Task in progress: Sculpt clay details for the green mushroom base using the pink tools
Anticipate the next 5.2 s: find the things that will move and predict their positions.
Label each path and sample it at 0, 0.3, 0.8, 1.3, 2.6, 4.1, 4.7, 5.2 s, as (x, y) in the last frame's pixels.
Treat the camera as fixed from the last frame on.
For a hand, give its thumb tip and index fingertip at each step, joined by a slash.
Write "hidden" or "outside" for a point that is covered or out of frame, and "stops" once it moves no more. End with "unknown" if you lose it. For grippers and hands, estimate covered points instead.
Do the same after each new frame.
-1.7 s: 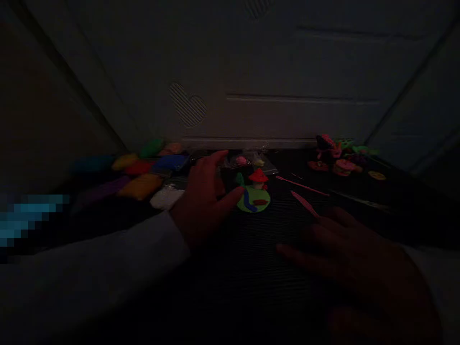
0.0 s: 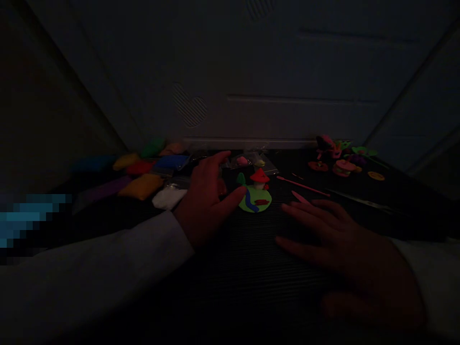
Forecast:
left hand: (242, 191)/(230, 154) (241, 191)/(231, 154) (241, 192)/(231, 155) (242, 192)/(231, 155) (246, 198)/(242, 161) stops
right hand: (320, 321)/(280, 247) (318, 316)/(281, 243) (314, 300)/(281, 242) (319, 321)/(279, 250) (316, 317)/(278, 246) (309, 299)/(275, 241) (312, 276)/(281, 226) (311, 302)/(276, 244)

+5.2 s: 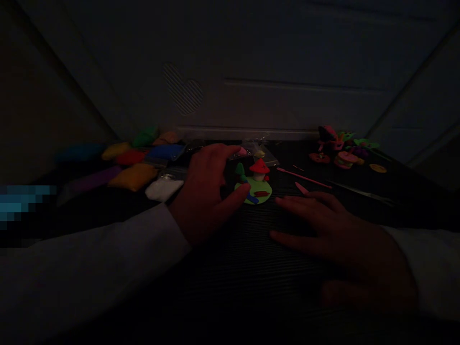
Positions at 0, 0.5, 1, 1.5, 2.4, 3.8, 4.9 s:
thin pink sculpting tool with paddle tip: (305, 178) (305, 178) (305, 178) (305, 178) (308, 173) (332, 198) hidden
left hand: (245, 188)/(243, 150) (245, 188)/(241, 150) (245, 188)/(241, 151) (254, 210)/(265, 202) (268, 222)/(273, 226) (268, 222)/(273, 227) (264, 224)/(268, 228)
right hand: (312, 293)/(276, 235) (308, 286)/(275, 229) (306, 287)/(273, 229) (319, 182)/(306, 172) (317, 176)/(315, 175) (318, 199)/(312, 204) unknown

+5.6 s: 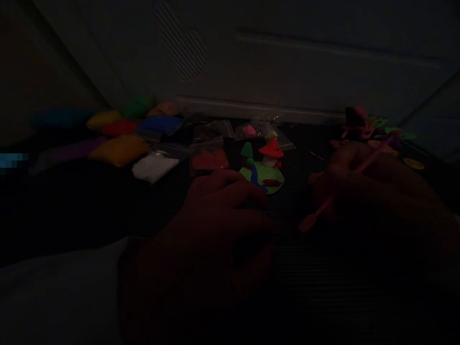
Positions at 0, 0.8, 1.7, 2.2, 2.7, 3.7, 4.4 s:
thin pink sculpting tool with paddle tip: (346, 182) (360, 207) (362, 201) (363, 197) (357, 204) (357, 208) (357, 210)
left hand: (267, 241)/(276, 238) (271, 240)/(284, 244) (270, 243)/(288, 245) (271, 242)/(289, 243) (270, 241)/(288, 244) (269, 238)/(283, 235) (275, 237)/(293, 233)
right hand: (329, 171)/(337, 184) (323, 218)/(321, 233) (321, 209)/(319, 225) (325, 207)/(325, 223) (322, 213)/(321, 226) (323, 214)/(319, 227) (316, 219)/(318, 230)

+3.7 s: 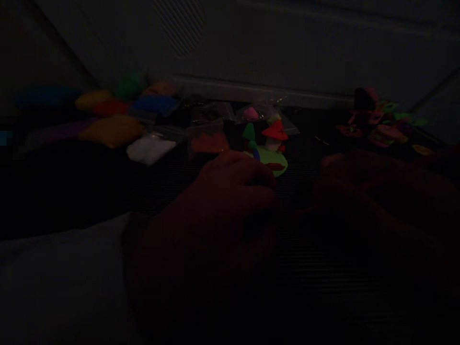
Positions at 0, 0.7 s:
left hand: (271, 221)/(286, 218) (277, 219)/(296, 216)
right hand: (333, 193)/(326, 208) (324, 198)/(326, 211)

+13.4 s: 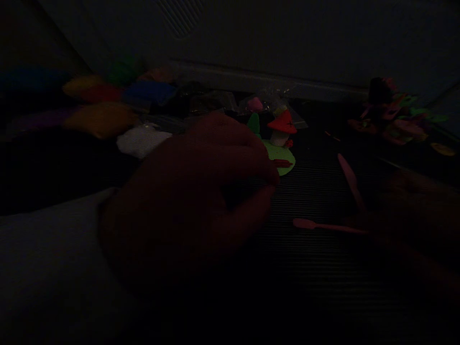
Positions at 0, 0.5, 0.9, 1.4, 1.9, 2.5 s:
thin pink sculpting tool with paddle tip: hidden hidden hidden (360, 184) (410, 179) hidden
left hand: (265, 191)/(278, 182) (279, 226)/(290, 224) (278, 212)/(288, 211) (252, 165)/(261, 93) (260, 169)/(278, 114) (267, 183)/(288, 154)

